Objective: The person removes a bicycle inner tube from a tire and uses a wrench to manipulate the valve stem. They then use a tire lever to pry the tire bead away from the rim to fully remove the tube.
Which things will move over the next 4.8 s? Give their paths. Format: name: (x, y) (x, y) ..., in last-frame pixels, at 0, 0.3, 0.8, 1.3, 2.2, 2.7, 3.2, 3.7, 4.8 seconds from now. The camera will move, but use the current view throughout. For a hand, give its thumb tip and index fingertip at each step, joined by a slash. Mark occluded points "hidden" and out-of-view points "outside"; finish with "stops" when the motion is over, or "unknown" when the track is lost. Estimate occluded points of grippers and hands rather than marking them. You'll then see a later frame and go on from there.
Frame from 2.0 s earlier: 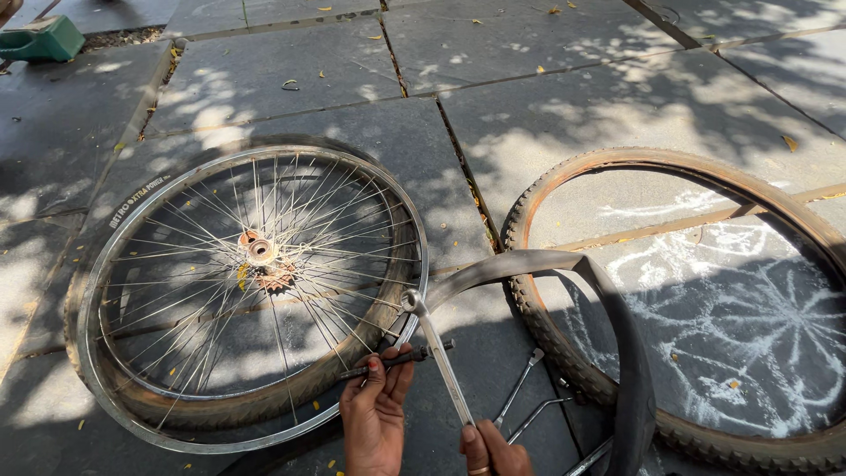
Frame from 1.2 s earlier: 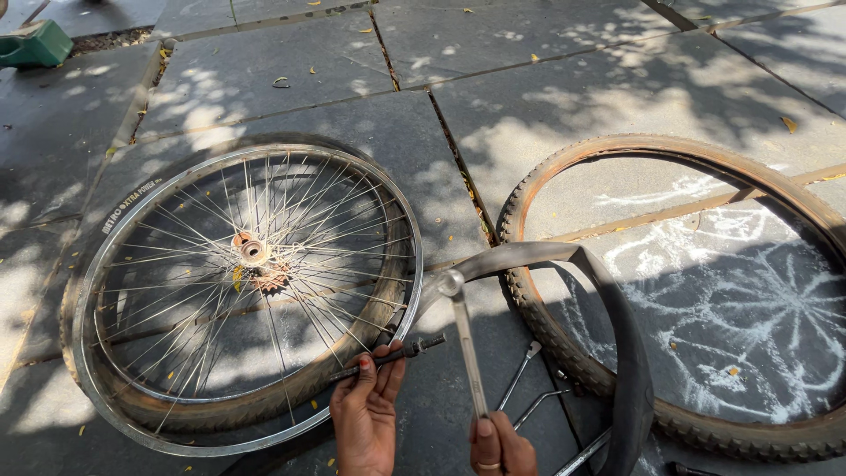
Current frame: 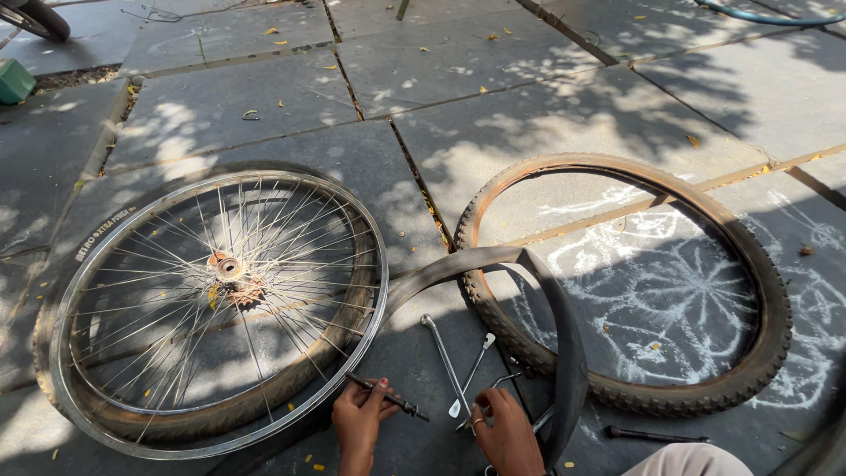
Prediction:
black threaded axle with cone nut: (387, 397) (384, 401) (387, 407) (406, 399) (405, 405) (390, 379) (374, 382) (375, 376) hidden
left hand: (383, 380)/(382, 383) (379, 389)/(377, 386) (386, 398)/(381, 388) (412, 413)/(409, 389) (409, 407)/(404, 398) (395, 381)/(400, 374) (391, 376)/(391, 366) (391, 365)/(397, 358) (400, 367)/(409, 360)
right hand: (473, 406)/(477, 400) (486, 449)/(485, 453) (478, 469)/(473, 471) (485, 447)/(493, 440) (474, 460)/(478, 450) (476, 450)/(478, 444) (484, 441)/(484, 429) (467, 432)/(478, 419) (466, 428)/(476, 416)

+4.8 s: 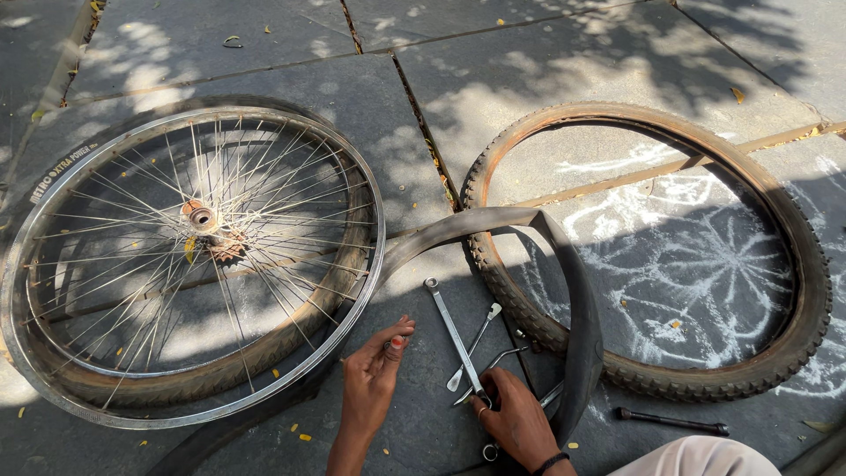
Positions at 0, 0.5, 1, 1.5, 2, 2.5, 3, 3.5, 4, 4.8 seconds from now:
black threaded axle with cone nut: hidden (403, 352) (411, 376) (411, 376) (389, 374) (380, 367) (376, 367) (386, 376) (386, 387) (408, 377)
long silver ring wrench: (455, 337) (455, 337) (455, 337) (458, 343) (440, 359) (414, 362) stops
silver spoon-ended tire lever: (475, 345) (475, 345) (475, 345) (475, 345) (475, 345) (475, 345) (475, 345) (475, 345) (470, 343) (475, 396)
left hand: (402, 339)/(412, 331) (442, 373)/(439, 365) (441, 440)/(438, 423) (441, 440)/(439, 420) (428, 404)/(419, 406) (424, 392)/(414, 394) (420, 393)/(412, 392) (406, 382)/(403, 375) (397, 385)/(379, 394) (402, 380)/(408, 400)
right hand: (472, 404)/(483, 390) (471, 409)/(485, 390) (476, 408)/(489, 389) (471, 410)/(485, 392) (456, 442)/(448, 415) (474, 401)/(474, 386) (489, 397)/(489, 385) (483, 379)/(463, 358) (471, 362)/(455, 342) (465, 396)/(458, 385)

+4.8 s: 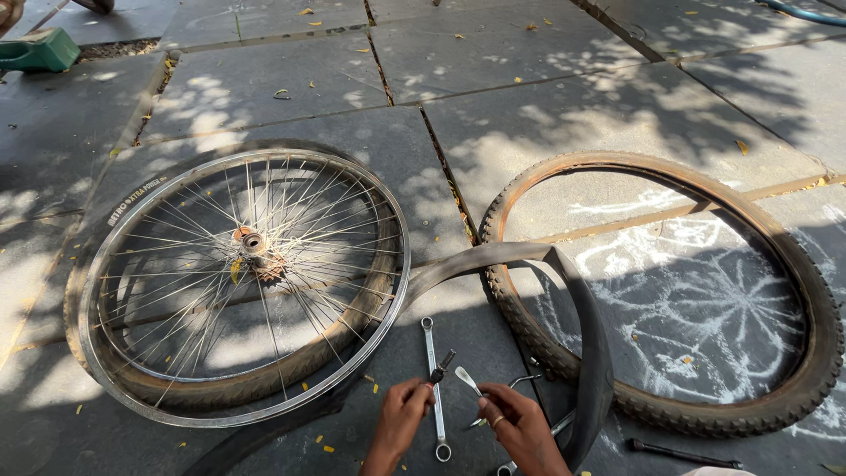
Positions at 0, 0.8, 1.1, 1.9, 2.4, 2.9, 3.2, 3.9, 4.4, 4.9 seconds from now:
black threaded axle with cone nut: (431, 383) (466, 369) (462, 368) (448, 374) (445, 373) (440, 365) (482, 380) (473, 379) (479, 379) (436, 374)
silver spoon-ended tire lever: (492, 402) (484, 403) (483, 400) (507, 393) (509, 395) (505, 398) (506, 380) (508, 377) (517, 371) (514, 373)
left hand: (426, 385)/(430, 405) (467, 373)/(470, 397) (469, 374)/(469, 396) (452, 381)/(447, 379) (450, 378)/(449, 378) (452, 368)/(455, 371) (483, 386)/(483, 387) (473, 381)/(484, 400) (482, 382)/(490, 400) (441, 377)/(444, 383)
right hand: (483, 401)/(476, 393) (482, 397)/(471, 396) (483, 393)/(474, 387) (500, 397)/(494, 389) (498, 397)/(493, 400) (490, 392)/(494, 393) (487, 377)/(482, 380) (496, 371)/(487, 373) (504, 372)/(498, 372) (502, 375)/(502, 367)

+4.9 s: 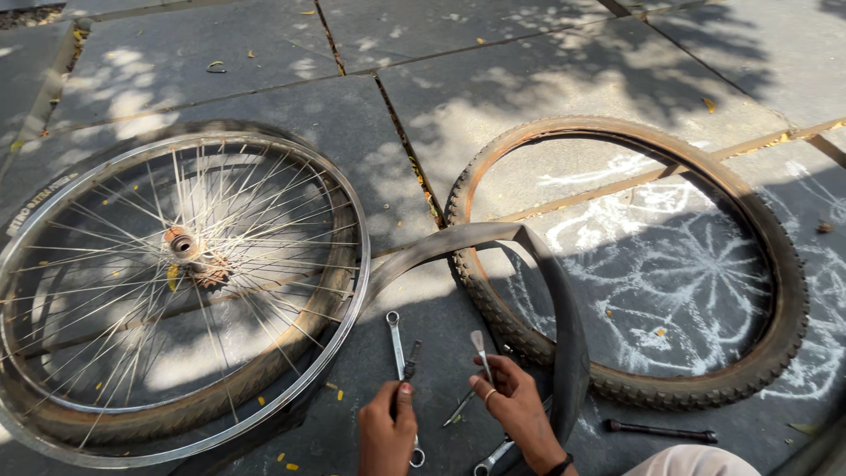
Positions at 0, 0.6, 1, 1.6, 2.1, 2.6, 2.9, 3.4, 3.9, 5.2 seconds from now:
black threaded axle with cone nut: (402, 385) (391, 393) (373, 389) (350, 379) (372, 384) (358, 374) stops
long silver ring wrench: (402, 376) (402, 376) (402, 376) (402, 376) (402, 376) (402, 376) (404, 371) (396, 362) stops
silver spoon-ended tire lever: (488, 374) (495, 390) (484, 393) (456, 393) (451, 387) (452, 388) (450, 380) (471, 382) (491, 407) (465, 451)
left hand: (407, 386)/(411, 391) (387, 408)/(378, 393) (371, 407)/(358, 394) (356, 407)/(346, 395) (383, 407)/(375, 392) (423, 417)/(403, 423) (431, 423)/(407, 426) (424, 412)/(413, 425) (424, 387)/(430, 398) (431, 408)/(432, 414)
right hand: (474, 378)/(475, 367) (496, 389)/(501, 367) (499, 386)/(508, 369) (477, 399)/(473, 397) (448, 427)/(462, 424) (450, 413)/(453, 420) (445, 411)/(444, 411) (444, 407)/(447, 403) (448, 407)/(452, 403) (448, 441)/(440, 438)

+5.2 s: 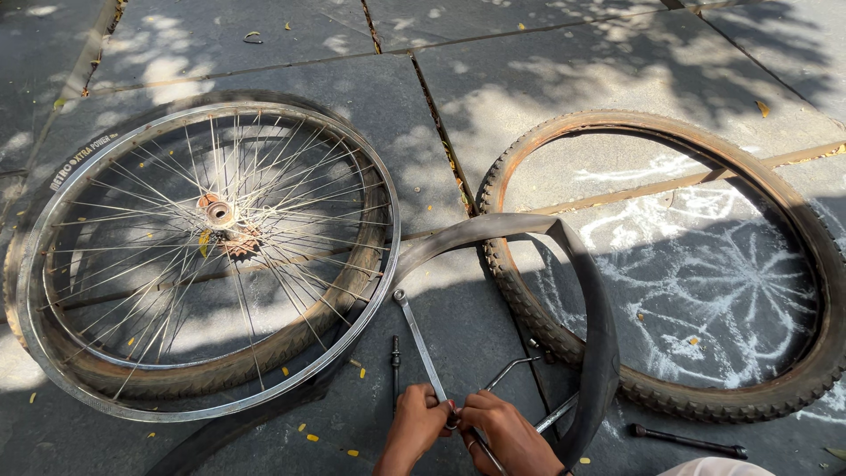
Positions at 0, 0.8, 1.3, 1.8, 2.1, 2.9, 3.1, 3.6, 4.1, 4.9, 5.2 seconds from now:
long silver ring wrench: (424, 354) (421, 354) (423, 352) (421, 335) (420, 335) (423, 335) (442, 344) (465, 349) (474, 348) (408, 370) (434, 407)
silver spoon-ended tire lever: (485, 450) (475, 449) (471, 451) (513, 420) (490, 412) (476, 422) (472, 428) (464, 416) (483, 405) (512, 390) (464, 392)
left hand: (451, 403)/(451, 409) (438, 402)/(426, 410) (446, 391)/(434, 409) (444, 365)/(448, 376) (439, 371)/(446, 376) (443, 378)/(438, 387) (448, 380)/(437, 392) (454, 391)/(455, 377) (477, 385)/(485, 363) (395, 328)/(405, 330) (438, 358)/(429, 351)
right hand: (469, 439)/(460, 435) (445, 431)/(452, 431) (460, 439)/(461, 420) (479, 414)/(483, 414) (489, 429)/(499, 447) (495, 438)/(474, 420) (480, 434)/(462, 435) (472, 422)/(457, 434) (491, 417)/(475, 432) (516, 411)/(507, 381) (499, 422)/(497, 389)

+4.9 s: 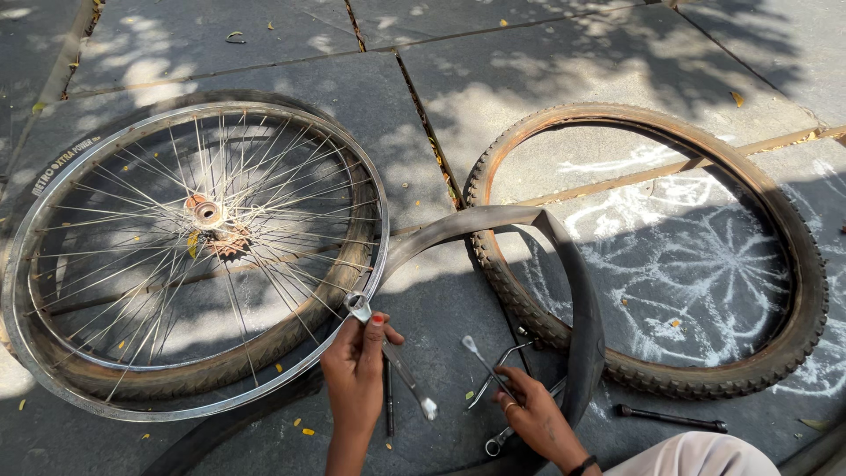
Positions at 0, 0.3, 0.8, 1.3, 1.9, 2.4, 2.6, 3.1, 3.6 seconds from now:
long silver ring wrench: (394, 360) (422, 396) (445, 400) (444, 398) (432, 391) stops
silver spoon-ended tire lever: (496, 377) (450, 380) stops
steel offset ring wrench: (531, 411) (531, 411) (532, 422) (524, 374) (518, 371) (519, 384) (515, 375) (441, 374) (440, 382)
bent steel tire lever: (493, 370) (493, 370) (493, 370) (497, 355) (489, 351) (489, 351) (489, 351) (489, 351) (496, 359)
left hand: (381, 320)/(391, 322) (425, 349)/(416, 343) (453, 395)/(433, 355) (448, 397)/(434, 364) (447, 393)/(433, 361) (441, 394)/(428, 360) (437, 385)/(424, 356) (423, 379)/(410, 355) (420, 381)/(416, 368)
right hand: (500, 397)/(492, 370) (484, 408)/(482, 377) (537, 411)/(551, 370) (534, 400)/(528, 369) (552, 364)/(545, 323) (561, 373)/(547, 357) (546, 376)/(534, 359) (463, 382)/(467, 376) (509, 352)/(521, 317)

